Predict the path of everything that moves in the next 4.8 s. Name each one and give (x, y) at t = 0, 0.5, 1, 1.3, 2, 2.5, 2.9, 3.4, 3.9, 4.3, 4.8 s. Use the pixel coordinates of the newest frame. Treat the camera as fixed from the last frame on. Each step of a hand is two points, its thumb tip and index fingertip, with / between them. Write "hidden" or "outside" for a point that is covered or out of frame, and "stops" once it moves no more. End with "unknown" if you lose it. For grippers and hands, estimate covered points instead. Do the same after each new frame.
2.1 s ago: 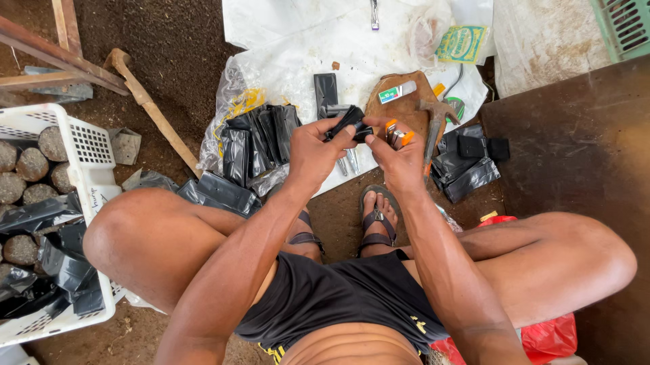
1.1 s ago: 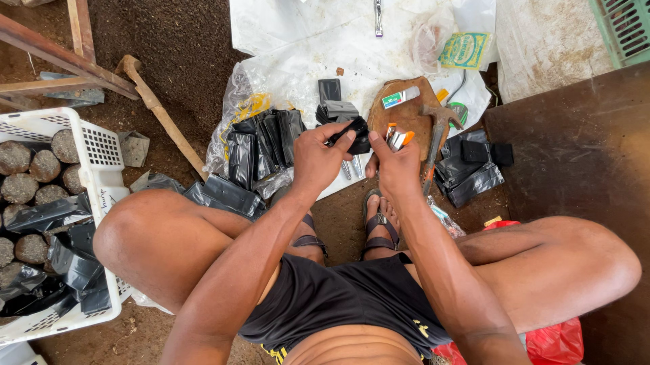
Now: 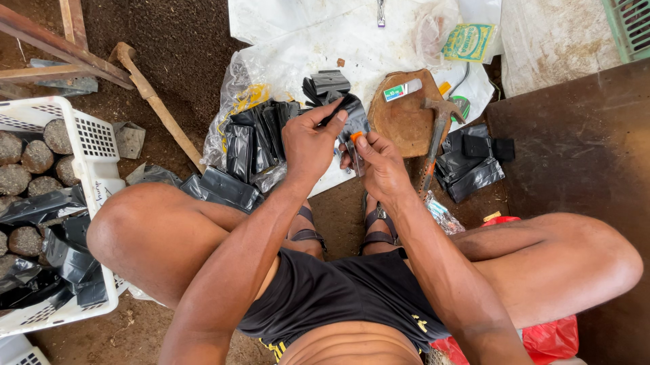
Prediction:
folded bunch of black plastic bags: (340, 104) (343, 108) (347, 112) (337, 106) (339, 107) (342, 102) (337, 101) (340, 115) (349, 108) (367, 97) (352, 92)
orange-tipped metal stapler: (356, 150) (354, 148) (355, 149) (357, 151) (402, 128) stops
left hand: (344, 115)/(339, 101) (347, 118)/(344, 104) (349, 123)/(346, 110) (341, 113)/(337, 99) (327, 103)/(331, 97) (344, 118)/(348, 106) (338, 121)/(344, 108) (339, 129)/(321, 85) (326, 127)/(317, 101) (318, 118)/(311, 105) (326, 123)/(318, 105)
right hand: (361, 139)/(349, 138) (357, 137)/(350, 138) (357, 139)/(352, 138) (362, 137)/(350, 137) (391, 131)/(406, 120) (354, 117)/(356, 110) (353, 115)/(364, 103) (351, 114)/(353, 116) (371, 114)/(370, 106) (385, 107)/(383, 98) (370, 123)/(373, 108)

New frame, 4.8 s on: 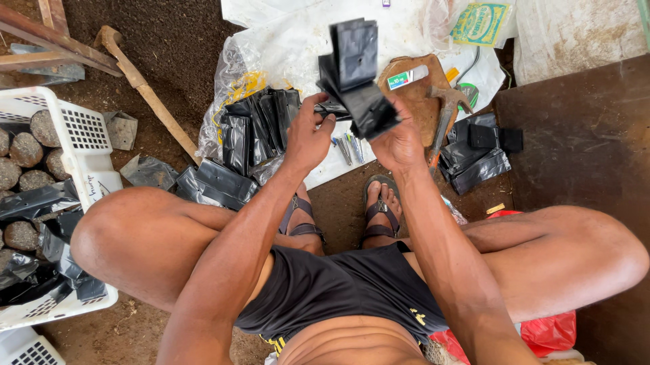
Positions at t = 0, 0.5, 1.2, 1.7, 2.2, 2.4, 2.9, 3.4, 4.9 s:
folded bunch of black plastic bags: (360, 86) (346, 106) (348, 115) (358, 131) (349, 125) (348, 124) (344, 107) (345, 46) (332, 68)
left hand: (331, 118)/(323, 98) (333, 120)/(323, 96) (332, 131)/(323, 93) (337, 144)/(311, 112) (341, 125)/(319, 114) (356, 150)/(325, 117) (343, 116)/(319, 90) (349, 63)/(326, 25) (330, 82)/(316, 65)
right hand: (379, 121)/(382, 105) (357, 121)/(358, 118) (353, 136)/(348, 131) (364, 136)/(366, 137) (357, 137)/(359, 138) (357, 135)/(358, 134) (355, 126)/(358, 126) (360, 75)/(358, 70) (347, 113)/(346, 113)

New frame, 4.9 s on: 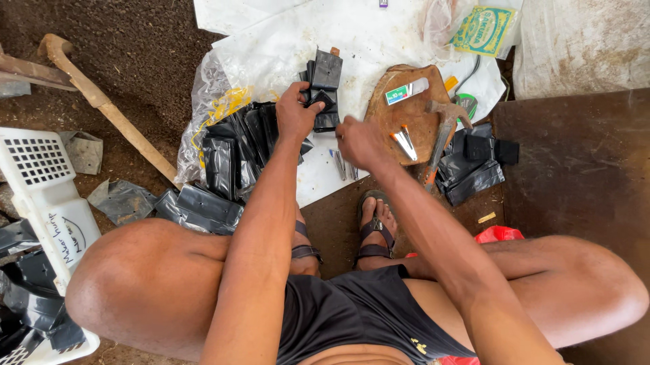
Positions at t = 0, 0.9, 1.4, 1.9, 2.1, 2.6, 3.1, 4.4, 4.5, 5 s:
folded bunch of black plastic bags: (324, 89) (325, 91) (333, 99) stops
green-tipped metal stapler: (352, 169) (352, 169) (351, 161) (348, 152) (355, 140) (362, 140) (373, 138) (346, 178) (352, 175) (356, 166)
left hand: (322, 105)/(306, 86) (323, 110)/(293, 87) (332, 120)/(326, 116) (357, 160)/(342, 147) (362, 150)/(360, 144) (369, 163)/(368, 152) (347, 163)/(359, 143) (377, 174)/(382, 180) (373, 187)/(394, 176) (375, 169)/(375, 170)
right hand: (343, 141)/(341, 139) (348, 121)/(347, 110) (357, 171)/(367, 156) (351, 172)/(370, 146) (358, 168)/(384, 136) (370, 158)/(374, 151) (433, 149)/(433, 132) (393, 170)/(388, 158) (397, 166)/(394, 155) (403, 156)/(397, 141)

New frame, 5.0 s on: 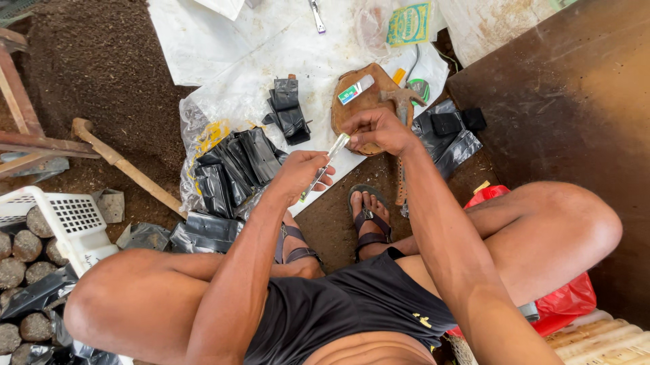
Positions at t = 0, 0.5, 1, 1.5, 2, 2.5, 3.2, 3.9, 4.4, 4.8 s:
green-tipped metal stapler: (325, 164) (325, 146) (322, 147) (313, 140) (306, 140) (307, 139) (314, 135) (316, 153) (314, 166) (308, 178)
left hand: (327, 156)/(333, 160) (328, 146)/(328, 156) (327, 148)/(323, 153) (318, 141)/(316, 147) (312, 140)/(308, 144) (313, 139)/(310, 143) (315, 138)/(314, 141) (311, 147)/(313, 155) (308, 158)/(306, 168) (311, 169)/(307, 176)
right hand: (353, 140)/(344, 129) (365, 86)/(368, 86) (363, 85)/(368, 85) (361, 112)/(353, 107) (356, 110)/(355, 104) (373, 117)/(371, 111) (384, 122)/(383, 116) (377, 131)/(383, 127) (347, 126)/(345, 118) (321, 178)/(320, 169)

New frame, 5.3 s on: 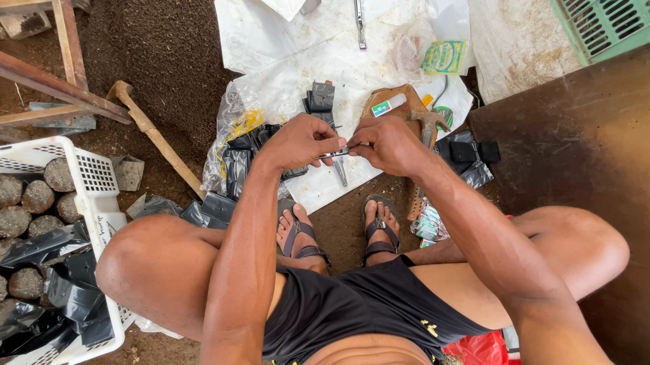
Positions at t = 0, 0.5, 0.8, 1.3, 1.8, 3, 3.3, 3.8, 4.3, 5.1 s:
green-tipped metal stapler: (336, 152) (336, 150) (333, 146) (343, 131) (339, 134) (323, 164) (323, 166) (328, 174) (326, 168) (344, 88)
left hand: (345, 142)/(336, 150) (333, 144)/(317, 143) (334, 140)/(309, 132) (334, 134)/(321, 144) (336, 140)/(319, 154) (322, 149)/(331, 159) (323, 150)/(333, 158) (329, 157)/(335, 169) (321, 155)/(326, 154) (329, 163)/(321, 160)
right hand: (353, 154)/(352, 147) (341, 161)/(337, 142) (329, 154)/(327, 152) (356, 134)/(348, 124) (342, 142)/(342, 122) (331, 149)/(332, 149) (333, 151)/(333, 144) (339, 150)/(345, 127) (325, 159)/(328, 163) (350, 80)/(358, 80)

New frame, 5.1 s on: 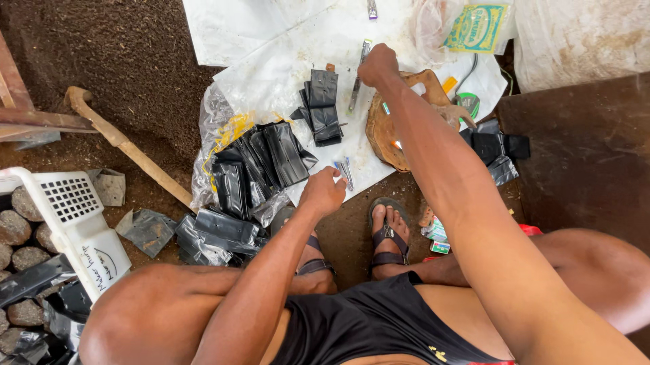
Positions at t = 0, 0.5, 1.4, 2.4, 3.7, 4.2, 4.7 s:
blue-tipped metal stapler: (344, 172) (344, 172) (357, 157) (358, 179) (362, 158) stops
small green and white staple box: (415, 91) (415, 91) (415, 91) (415, 91) (415, 91) (404, 105) (409, 97)
left hand: (344, 180)/(335, 173) (335, 178)/(335, 172) (368, 175)/(364, 168) (385, 173)/(375, 190) (364, 170)/(363, 171) (365, 173)/(357, 163) (367, 173)/(357, 163)
right hand: (366, 66)/(375, 65) (367, 98)/(366, 103) (370, 167)/(368, 160) (389, 180)/(382, 168) (412, 132)/(410, 122) (416, 111)/(410, 93) (411, 105)/(411, 88)

